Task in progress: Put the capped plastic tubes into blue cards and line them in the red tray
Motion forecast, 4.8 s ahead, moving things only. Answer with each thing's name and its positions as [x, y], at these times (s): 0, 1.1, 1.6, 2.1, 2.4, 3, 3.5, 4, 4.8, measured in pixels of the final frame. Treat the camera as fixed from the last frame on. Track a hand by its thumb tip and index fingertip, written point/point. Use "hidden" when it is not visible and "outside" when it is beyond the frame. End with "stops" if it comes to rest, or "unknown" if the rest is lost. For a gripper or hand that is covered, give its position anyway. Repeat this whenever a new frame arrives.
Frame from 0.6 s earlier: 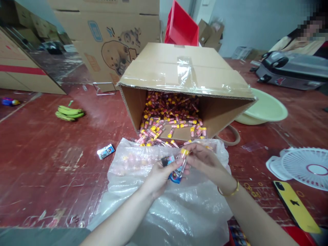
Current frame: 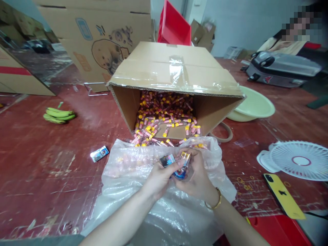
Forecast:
stack of blue cards: [168, 161] [183, 169] [174, 168] [162, 166] [167, 164] [167, 163] [166, 164] [170, 164] [169, 159]
yellow-capped plastic tube: [184, 163] outside hidden hidden hidden hidden hidden hidden hidden
yellow-capped plastic tube: hidden hidden hidden [166, 137] [182, 141] [187, 140] [178, 151] [187, 145] [183, 162]
left hand: [186, 161]/[185, 158] [198, 172]/[189, 166] [184, 170]/[181, 167] [174, 169]/[170, 164] [176, 164]/[174, 161] [179, 167]/[175, 167] [178, 165]/[176, 164] [183, 170]/[176, 171] [184, 158]/[185, 161]
right hand: [175, 176]/[183, 155] outside [274, 210]/[283, 208] [165, 139]/[166, 134] [183, 143]/[186, 136] [190, 151]/[191, 142] [182, 151]/[183, 144] [189, 151]/[190, 145] [173, 177]/[184, 155]

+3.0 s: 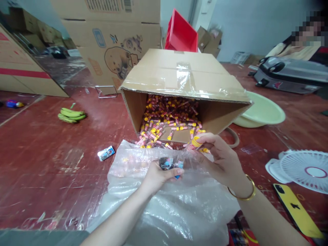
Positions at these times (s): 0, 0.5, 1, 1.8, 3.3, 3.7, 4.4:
stack of blue cards: [172, 165] [171, 166] [175, 166] [174, 161] [187, 174] [184, 169] [167, 168]
yellow-capped plastic tube: [193, 143] [183, 154] [193, 148] [188, 165] outside hidden hidden
left hand: [184, 170]/[180, 170] [183, 167]/[181, 167] [188, 173]/[181, 174] [190, 161]/[190, 164] [202, 178]/[194, 170] [197, 173]/[190, 169] [176, 166]/[175, 166]
right hand: [195, 154]/[197, 145] [187, 154]/[189, 147] [194, 154]/[196, 149] [178, 180]/[189, 158] outside outside [166, 133]/[166, 131]

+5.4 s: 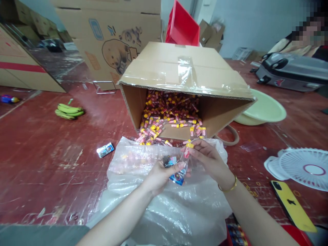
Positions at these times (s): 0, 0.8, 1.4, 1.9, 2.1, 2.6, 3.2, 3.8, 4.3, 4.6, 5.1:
stack of blue cards: [174, 169] [175, 161] [177, 164] [180, 167] [177, 168] [166, 167] [174, 169] [175, 160] [175, 165] [175, 166] [179, 174]
yellow-capped plastic tube: [187, 152] [189, 164] outside hidden hidden hidden hidden hidden hidden hidden hidden
yellow-capped plastic tube: hidden hidden hidden hidden hidden [173, 135] [186, 154] [188, 170] [190, 169] [190, 170] outside
left hand: [186, 163]/[185, 164] [192, 164]/[191, 162] [193, 168]/[187, 159] [194, 169]/[188, 162] [186, 170]/[182, 169] [179, 170]/[175, 166] [189, 176]/[182, 174] [190, 159]/[192, 161] [193, 169]/[193, 166] [195, 172]/[192, 169] [192, 177]/[185, 169]
right hand: [190, 149]/[191, 149] [178, 177]/[190, 157] outside outside [265, 192]/[269, 187] [169, 139]/[170, 131] [188, 151]/[189, 143] [180, 189]/[188, 159] [183, 184]/[189, 161] [184, 185]/[190, 164] outside

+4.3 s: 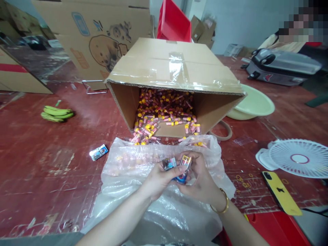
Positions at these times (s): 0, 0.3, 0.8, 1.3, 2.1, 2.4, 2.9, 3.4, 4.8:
stack of blue cards: [170, 164] [169, 164] [174, 172] [172, 171] [164, 168] [161, 166] [167, 167] [168, 167] [168, 162]
yellow-capped plastic tube: [184, 167] [184, 167] outside hidden hidden hidden hidden hidden hidden
yellow-capped plastic tube: hidden hidden hidden hidden [159, 137] [173, 126] [197, 143] [189, 150] [184, 164]
left hand: [187, 166]/[187, 164] [189, 170]/[187, 166] [187, 174]/[180, 167] [181, 173]/[175, 169] [171, 163]/[173, 165] [173, 164]/[169, 166] [182, 172]/[173, 169] [181, 171]/[174, 170] [186, 164]/[186, 161]
right hand: [178, 182]/[184, 158] [179, 183]/[184, 162] outside [288, 241]/[291, 241] [157, 133]/[159, 136] [169, 128]/[169, 134] [189, 148]/[189, 150] [180, 158]/[181, 158] [177, 176]/[183, 155]

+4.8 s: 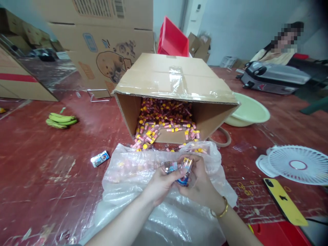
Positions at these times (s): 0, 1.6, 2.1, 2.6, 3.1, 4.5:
stack of blue cards: [171, 167] [192, 185] [168, 183] [162, 184] [159, 178] [175, 179]
yellow-capped plastic tube: hidden hidden hidden hidden [166, 138] [179, 174]
left hand: [188, 170]/[187, 167] [200, 182]/[195, 183] [176, 177]/[176, 183] [169, 183]/[167, 186] [165, 177]/[161, 186] [181, 164]/[183, 166]
right hand: [179, 183]/[184, 161] outside unknown

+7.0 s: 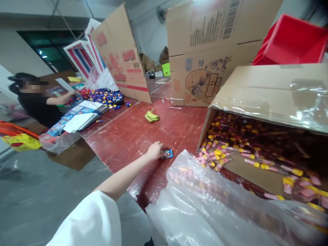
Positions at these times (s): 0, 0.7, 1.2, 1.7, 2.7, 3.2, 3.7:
small bunch of blue cards: [167, 154] [170, 151] [241, 218] [246, 239] hidden hidden [242, 214]
left hand: [166, 156]/[166, 150] [175, 156]/[166, 155] outside outside unknown

